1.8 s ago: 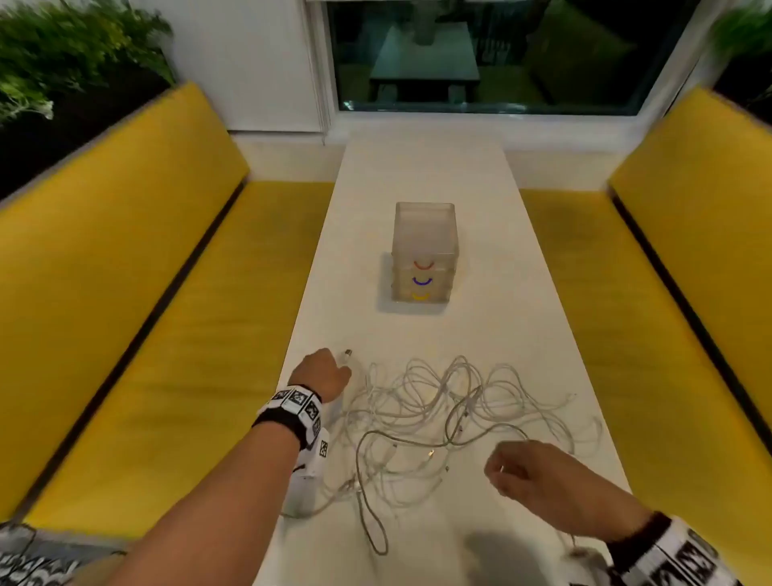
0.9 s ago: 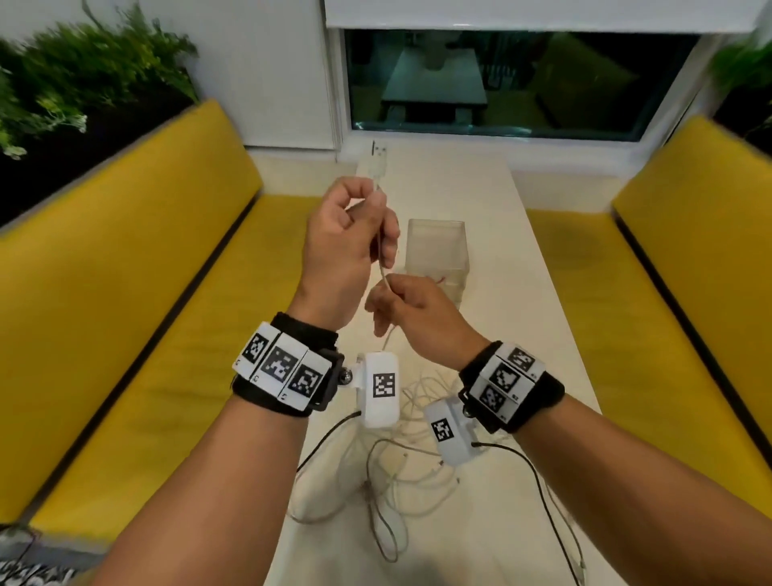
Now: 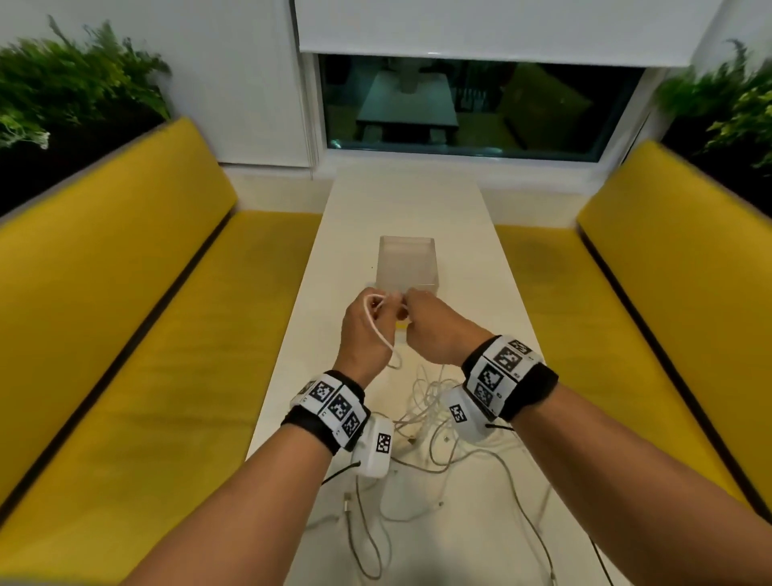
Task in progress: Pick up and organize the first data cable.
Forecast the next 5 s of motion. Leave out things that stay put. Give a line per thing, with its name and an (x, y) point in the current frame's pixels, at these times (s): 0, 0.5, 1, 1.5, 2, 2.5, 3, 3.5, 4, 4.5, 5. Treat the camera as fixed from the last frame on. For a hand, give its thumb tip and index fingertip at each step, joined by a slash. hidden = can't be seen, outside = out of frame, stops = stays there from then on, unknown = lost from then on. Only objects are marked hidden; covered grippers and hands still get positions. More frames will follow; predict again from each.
bunch of white and grey data cables: (416, 429) (407, 423) (406, 425) (403, 425) (405, 425) (429, 420) (432, 417) (399, 427) (408, 417) (409, 429) (427, 418)
left hand: (399, 291)/(396, 311) (288, 252)/(303, 270) (355, 328)/(356, 340) (385, 330)/(384, 342) (342, 326)/(358, 332) (335, 331)/(351, 342) (322, 339)/(338, 351) (375, 347)/(389, 358) (368, 293)/(381, 315) (358, 309)/(366, 335) (341, 326)/(348, 350)
right hand: (412, 327)/(400, 324) (412, 364)/(411, 378) (422, 342)/(418, 353) (408, 349)/(390, 342) (452, 356)/(437, 338) (350, 481)/(349, 478) (345, 502)/(353, 503) (393, 354)/(390, 355) (391, 344)/(392, 358) (409, 370)/(413, 387) (450, 334)/(489, 364)

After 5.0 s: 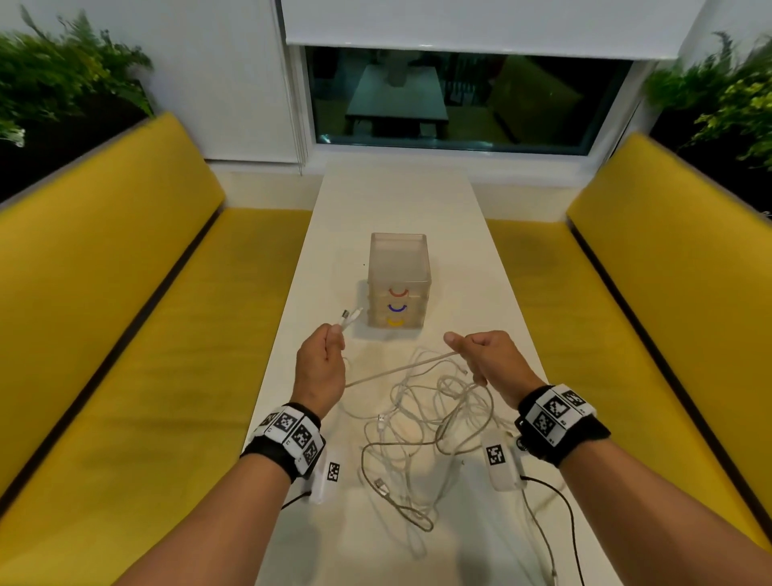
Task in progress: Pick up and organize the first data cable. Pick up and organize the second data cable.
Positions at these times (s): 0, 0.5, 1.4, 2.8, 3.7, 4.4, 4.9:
bunch of white and grey data cables: (422, 417) (424, 418) (435, 411) (416, 433) (425, 425) (446, 416) (441, 409)
left hand: (333, 326)/(341, 350) (363, 321)/(352, 344) (339, 277)/(322, 283) (416, 334)/(401, 360) (343, 329)/(334, 336) (359, 354)/(357, 364) (357, 362)/(355, 373)
right hand: (443, 333)/(483, 362) (449, 341)/(440, 355) (458, 353)/(458, 359) (423, 364)/(409, 348) (498, 324)/(490, 326) (414, 479)/(416, 475) (407, 461)/(420, 468)

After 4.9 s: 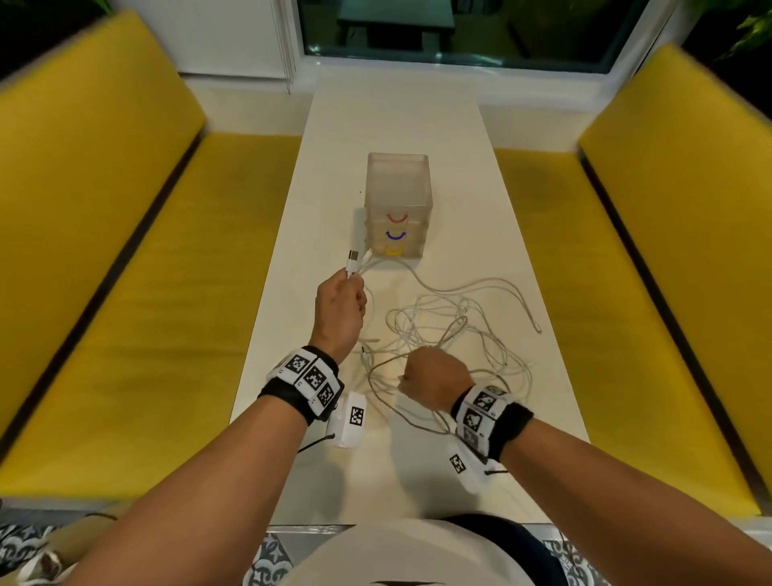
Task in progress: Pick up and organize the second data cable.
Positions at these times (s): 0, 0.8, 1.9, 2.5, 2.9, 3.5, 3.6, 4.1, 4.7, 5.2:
bunch of white and grey data cables: (440, 332) (420, 328) (417, 324) (417, 337) (426, 338) (419, 336) (418, 333) (422, 317) (410, 322) (425, 340)
left hand: (354, 285)/(352, 295) (409, 257)/(411, 277) (332, 210)/(340, 229) (342, 222)/(351, 240) (336, 211)/(345, 233) (383, 217)/(390, 237) (391, 212)/(391, 234) (396, 182)/(387, 212) (379, 184)/(367, 217) (406, 202)/(411, 234)
right hand: (405, 382)/(418, 388) (421, 264)/(424, 254) (435, 353)/(426, 352) (435, 321)/(435, 325) (457, 304)/(466, 341) (429, 300)/(440, 322) (433, 304)/(444, 325) (412, 323)/(419, 348) (427, 301)/(419, 324) (423, 261)/(424, 283)

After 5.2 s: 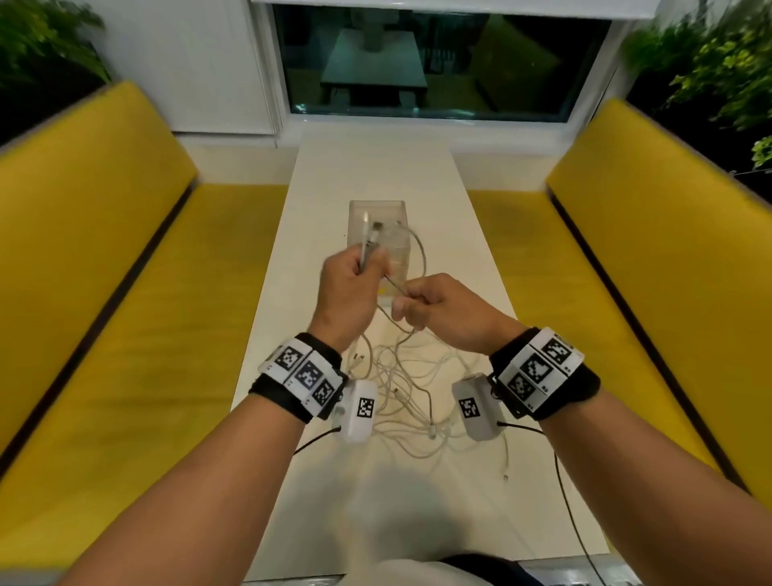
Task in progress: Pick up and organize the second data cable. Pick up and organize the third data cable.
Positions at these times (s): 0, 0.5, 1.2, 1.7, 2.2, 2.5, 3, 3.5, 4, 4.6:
bunch of white and grey data cables: (404, 375) (400, 366) (404, 358) (406, 355) (393, 366) (408, 359) (411, 370) (405, 371) (404, 358) (399, 360)
left hand: (380, 248)/(386, 275) (344, 232)/(349, 263) (323, 289)/(322, 291) (328, 294)/(327, 298) (348, 297)/(349, 312) (369, 290)/(381, 306) (393, 283)/(402, 300) (384, 269)/(397, 287) (351, 248)/(365, 263) (319, 228)/(332, 245)
right hand: (399, 300)/(401, 320) (441, 297)/(437, 306) (413, 407)/(407, 418) (411, 400)/(412, 403) (404, 367)/(411, 369) (428, 279)/(429, 286) (401, 293)/(414, 293) (403, 326)/(402, 345) (403, 355)/(407, 365) (412, 347)/(425, 364)

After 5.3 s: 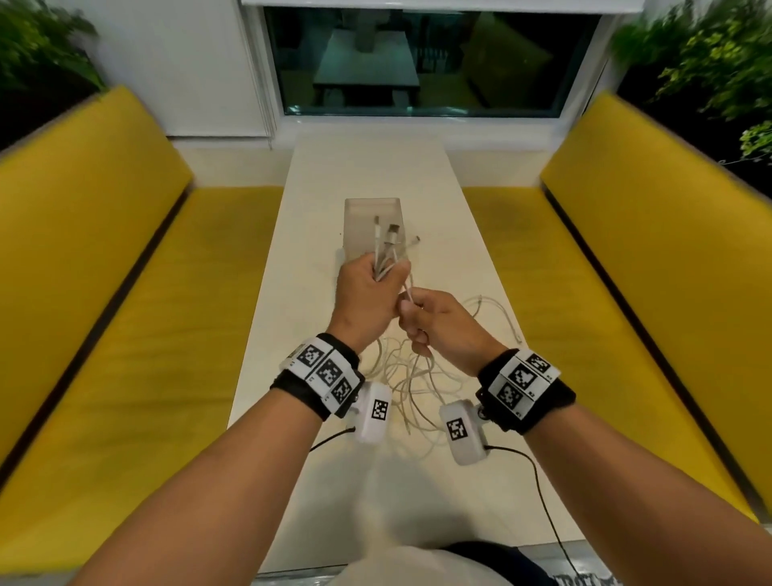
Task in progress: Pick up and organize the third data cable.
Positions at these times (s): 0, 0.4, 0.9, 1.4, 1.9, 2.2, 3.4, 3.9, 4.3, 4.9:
bunch of white and grey data cables: (410, 369) (398, 340) (397, 337) (408, 362) (397, 349) (401, 351) (397, 345) (403, 349) (406, 346) (394, 315)
left hand: (405, 261)/(397, 282) (350, 206)/(340, 225) (351, 201)/(335, 228) (416, 277)/(409, 291) (382, 234)/(373, 253) (347, 245)/(350, 264) (350, 273)/(354, 284) (392, 288)/(404, 294) (380, 287)/(385, 303) (350, 228)/(363, 245)
right hand: (401, 303)/(405, 320) (409, 357)/(414, 379) (414, 373)/(405, 379) (407, 315)/(399, 317) (417, 320)/(413, 331) (474, 295)/(464, 300) (411, 352)/(423, 369) (402, 296)/(395, 283) (398, 313)/(401, 298) (402, 317)/(408, 351)

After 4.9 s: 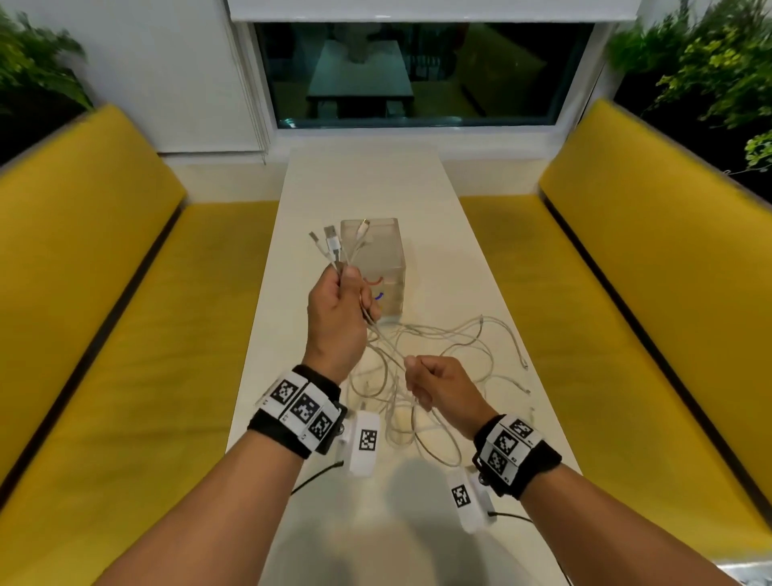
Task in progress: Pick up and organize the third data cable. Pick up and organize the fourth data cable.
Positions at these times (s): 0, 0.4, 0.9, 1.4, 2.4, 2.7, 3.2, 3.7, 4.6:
bunch of white and grey data cables: (396, 356) (389, 368) (380, 367) (374, 363) (380, 380) (376, 367) (377, 369) (382, 369) (399, 367)
left hand: (346, 267)/(360, 285) (323, 258)/(337, 278) (262, 244)/(285, 260) (229, 234)/(252, 254) (287, 276)/(298, 296) (259, 263)/(275, 280) (251, 271)/(270, 279) (288, 282)/(305, 297) (344, 263)/(354, 286)
right hand: (404, 356)/(412, 392) (392, 359)/(420, 393) (393, 373)/(406, 404) (400, 357)/(428, 389) (424, 365)/(439, 392) (418, 371)/(445, 385) (435, 362)/(446, 378) (451, 336)/(453, 357) (425, 376)/(424, 386)

